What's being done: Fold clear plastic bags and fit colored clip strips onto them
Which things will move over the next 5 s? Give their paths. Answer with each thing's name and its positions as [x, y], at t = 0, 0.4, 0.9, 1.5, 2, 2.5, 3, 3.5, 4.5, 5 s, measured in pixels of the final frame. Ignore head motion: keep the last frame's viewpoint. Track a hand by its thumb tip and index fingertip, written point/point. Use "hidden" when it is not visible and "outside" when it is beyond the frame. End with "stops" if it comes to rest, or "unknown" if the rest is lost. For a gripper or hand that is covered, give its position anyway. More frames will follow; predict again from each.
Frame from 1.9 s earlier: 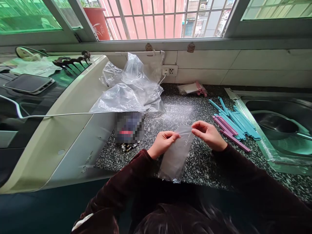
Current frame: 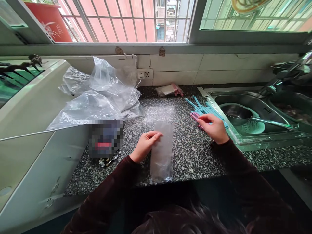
clear plastic bag: [162, 151] [161, 151] [160, 151] [159, 148] [156, 151] [154, 154] [152, 154] [154, 152] [151, 158] [152, 160]
pink clip strip: [199, 117] [204, 121] [201, 120] [168, 124] [159, 132] [158, 134] [155, 132] [155, 129] [156, 131] [157, 133]
left hand: [162, 134]/[163, 136] [161, 134]/[162, 137] [160, 133]/[161, 136] [157, 131]/[160, 130] [157, 132]/[158, 134] [158, 131]/[157, 135] [153, 126]/[151, 131] [155, 127]/[152, 132] [156, 131]/[154, 135] [158, 132]/[156, 136]
right hand: [197, 119]/[196, 120] [206, 122]/[208, 122] [202, 121]/[205, 123] [172, 125]/[175, 126] [165, 135]/[168, 136] [164, 137]/[167, 138] [163, 138]/[164, 131] [167, 133]/[162, 129] [168, 132]/[165, 130] [166, 136]/[164, 131]

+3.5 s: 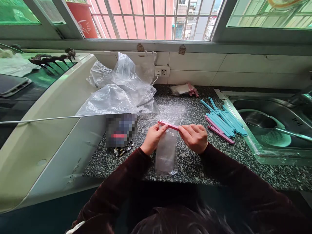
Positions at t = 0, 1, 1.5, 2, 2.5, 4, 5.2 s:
clear plastic bag: [167, 149] [164, 154] [164, 157] [164, 158] [165, 157] [167, 156] [169, 156]
left hand: [170, 125]/[166, 129] [171, 128]/[168, 133] [173, 130]/[169, 134] [174, 130]/[171, 136] [175, 132]/[171, 136] [166, 124]/[169, 132] [163, 124]/[169, 131]

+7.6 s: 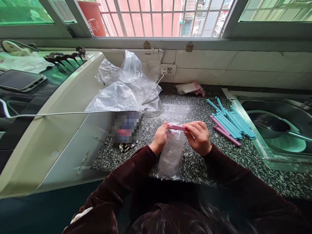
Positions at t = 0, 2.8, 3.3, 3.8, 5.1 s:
pink clip strip: [179, 128] [189, 123] [189, 123] [188, 124] [189, 128]
right hand: [185, 130]/[181, 126] [196, 125]/[193, 123] [196, 125]/[194, 122] [195, 126]/[194, 122] [185, 129]/[186, 128]

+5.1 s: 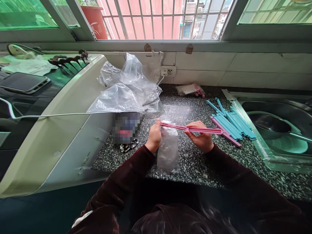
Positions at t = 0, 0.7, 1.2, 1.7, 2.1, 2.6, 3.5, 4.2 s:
clear plastic bag: [168, 148] [171, 148] [175, 150] [175, 152] [172, 150] [171, 151] [168, 152] [168, 150]
pink clip strip: [189, 129] [200, 122] [192, 126] [193, 129] [191, 130] [188, 130] [185, 130] [184, 129]
left hand: [160, 116]/[161, 128] [172, 127]/[173, 128] [175, 129]/[176, 129] [177, 131]/[178, 129] [176, 129]/[178, 126] [177, 129]/[178, 128] [172, 125]/[169, 128] [171, 123]/[167, 127]
right hand: [185, 130]/[186, 129] [196, 123]/[197, 122] [189, 127]/[189, 126] [189, 130]/[189, 128] [188, 131]/[188, 130] [187, 130]/[187, 129] [185, 132]/[185, 131] [193, 130]/[192, 127]

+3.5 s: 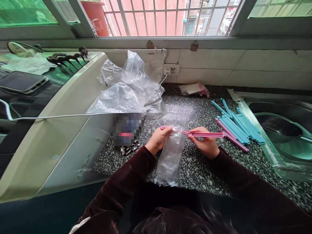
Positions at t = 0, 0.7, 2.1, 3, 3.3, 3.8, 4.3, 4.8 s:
pink clip strip: [189, 133] [188, 132] [188, 132] [183, 132] [183, 132] [184, 132] [183, 133] [180, 134]
left hand: [175, 127]/[171, 130] [174, 126]/[170, 130] [179, 128]/[173, 135] [179, 126]/[174, 136] [169, 120]/[171, 134] [177, 141]/[179, 137] [179, 139]/[178, 137] [181, 138]/[180, 135]
right hand: [189, 135]/[189, 134] [197, 134]/[197, 130] [189, 136]/[188, 134] [185, 138]/[184, 135] [185, 138]/[184, 135] [185, 138]/[184, 135] [185, 138]/[183, 136] [183, 139]/[182, 136]

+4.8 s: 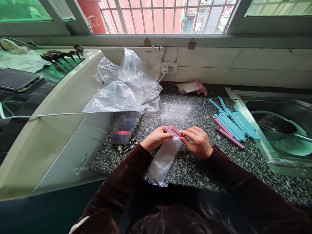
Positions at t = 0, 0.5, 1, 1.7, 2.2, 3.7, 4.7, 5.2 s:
clear plastic bag: [164, 158] [164, 159] [164, 159] [164, 158] [164, 158] [180, 160] [178, 159] [177, 156]
left hand: [178, 136]/[178, 133] [178, 136]/[178, 134] [179, 137]/[178, 133] [179, 131]/[178, 133] [175, 128]/[175, 132] [176, 133]/[172, 135] [175, 132]/[171, 134] [179, 134]/[176, 136]
right hand: [180, 137]/[179, 134] [179, 137]/[179, 134] [179, 137]/[178, 134] [179, 136]/[178, 134] [179, 135]/[180, 129] [183, 134]/[184, 136] [183, 133]/[184, 135] [184, 132]/[186, 134]

